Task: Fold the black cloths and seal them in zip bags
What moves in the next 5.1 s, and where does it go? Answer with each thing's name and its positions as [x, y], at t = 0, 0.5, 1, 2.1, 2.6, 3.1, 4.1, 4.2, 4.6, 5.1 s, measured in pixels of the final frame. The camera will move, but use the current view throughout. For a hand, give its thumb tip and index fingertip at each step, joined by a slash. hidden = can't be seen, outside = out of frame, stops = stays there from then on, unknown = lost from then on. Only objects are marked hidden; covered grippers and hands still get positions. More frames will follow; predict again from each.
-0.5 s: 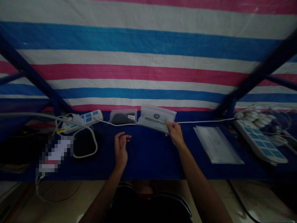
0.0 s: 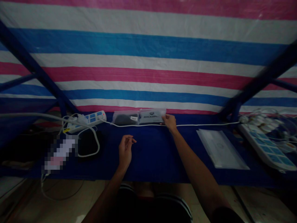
black cloth: [88, 142] [88, 142] [89, 142] [83, 145] [122, 147] [150, 147] [152, 148] [153, 149] [153, 151] [151, 156]
left hand: [132, 137]/[133, 138] [132, 140]/[135, 141] [102, 146]/[94, 137] [81, 150]/[74, 141] [120, 152]/[117, 142] [150, 158]/[155, 148] [143, 154]/[149, 147] [143, 154]/[148, 147] [145, 157]/[149, 147] [140, 147]/[139, 138]
right hand: [161, 116]/[160, 117] [163, 125]/[163, 118] [166, 125]/[164, 122] [166, 125]/[163, 125] [165, 125]/[162, 125] [160, 128]/[157, 128] [161, 151]/[155, 145] [161, 151]/[157, 146] [161, 146]/[160, 146] [162, 143]/[162, 142]

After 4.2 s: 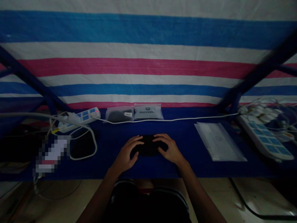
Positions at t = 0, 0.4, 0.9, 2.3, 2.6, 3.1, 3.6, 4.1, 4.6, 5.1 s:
black cloth: [148, 145] [149, 148] [147, 153] [149, 141] [149, 142] [146, 147] [146, 155] [147, 156] [148, 152] [150, 150]
left hand: [138, 151]/[144, 144] [141, 154]/[144, 144] [136, 144]/[135, 135] [136, 152]/[145, 143] [136, 146]/[141, 144] [132, 143]/[135, 141] [132, 144]/[133, 142] [136, 143]/[136, 142] [139, 146]/[143, 140] [142, 149]/[145, 139]
right hand: [158, 147]/[153, 142] [157, 142]/[156, 142] [159, 139]/[159, 137] [164, 136]/[162, 135] [163, 138]/[160, 135] [153, 156]/[152, 137] [159, 143]/[158, 141] [160, 138]/[160, 137] [161, 137]/[162, 127] [169, 133]/[168, 129]

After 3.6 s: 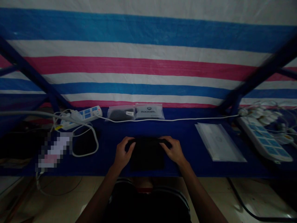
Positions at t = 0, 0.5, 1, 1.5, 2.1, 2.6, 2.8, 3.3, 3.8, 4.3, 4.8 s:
black cloth: [148, 153] [148, 155] [150, 151] [152, 148] [149, 145] [150, 140] [149, 140] [149, 140] [149, 145] [149, 152] [151, 149]
left hand: [134, 143]/[135, 140] [137, 141]/[137, 141] [140, 145]/[144, 139] [143, 147]/[146, 138] [139, 147]/[144, 144] [146, 145]/[148, 136] [133, 134]/[132, 127] [130, 131]/[129, 129] [129, 152]/[130, 155] [132, 136]/[134, 133] [136, 126]/[139, 121]
right hand: [160, 142]/[159, 140] [161, 137]/[161, 137] [162, 136]/[164, 126] [170, 133]/[169, 129] [170, 135]/[169, 131] [167, 134]/[169, 129] [167, 134]/[168, 130] [170, 134]/[171, 134] [175, 142]/[175, 148] [163, 134]/[162, 132] [164, 124]/[164, 124]

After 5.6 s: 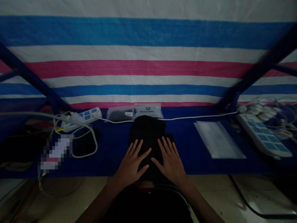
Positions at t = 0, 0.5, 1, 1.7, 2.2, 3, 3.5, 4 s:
black cloth: [150, 149] [150, 146] [151, 144] stops
left hand: [146, 165]/[152, 149] [147, 142]/[147, 132] [148, 141]/[150, 130] [149, 147]/[147, 133] [149, 148]/[148, 134] [149, 148]/[147, 134] [148, 148]/[147, 134] [138, 150]/[136, 136]
right hand: [152, 158]/[158, 140] [153, 149]/[159, 132] [154, 143]/[157, 130] [163, 145]/[169, 131] [151, 143]/[153, 130] [153, 145]/[157, 131] [160, 143]/[166, 129] [162, 143]/[169, 130]

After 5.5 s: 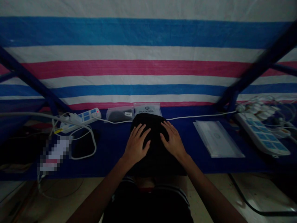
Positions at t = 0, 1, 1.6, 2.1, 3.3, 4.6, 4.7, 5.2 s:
black cloth: [153, 145] [150, 144] [151, 143] [151, 143] [150, 144] [148, 152] [148, 152] [149, 142]
left hand: [148, 141]/[150, 129] [147, 160]/[142, 136] [133, 162]/[136, 146] [132, 166]/[135, 148] [133, 175]/[137, 154] [125, 168]/[133, 165] [126, 164]/[133, 162] [127, 143]/[126, 150]
right hand: [160, 134]/[160, 123] [158, 151]/[165, 134] [174, 157]/[173, 143] [172, 161]/[169, 145] [170, 173]/[166, 154] [174, 166]/[168, 161] [173, 163]/[167, 158] [173, 146]/[170, 146]

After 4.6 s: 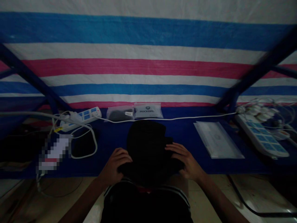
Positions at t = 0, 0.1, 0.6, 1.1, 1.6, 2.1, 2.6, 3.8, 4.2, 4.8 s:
black cloth: [148, 152] [149, 152] [149, 142] [149, 138] [150, 138] [151, 136] [149, 137] [151, 134] stops
left hand: [126, 168]/[133, 165] [126, 164]/[134, 162] [128, 143]/[126, 150] [128, 128]/[128, 136] [132, 128]/[133, 130] [133, 127]/[132, 129] [130, 128]/[129, 127] [132, 130]/[135, 127] [132, 131]/[133, 126] [150, 139]/[149, 128]
right hand: [175, 166]/[169, 161] [173, 163]/[167, 158] [174, 146]/[171, 146] [170, 132]/[171, 140] [169, 131]/[169, 137] [172, 132]/[174, 132] [171, 135]/[167, 127] [169, 136]/[169, 124] [176, 133]/[176, 127] [174, 132]/[173, 127]

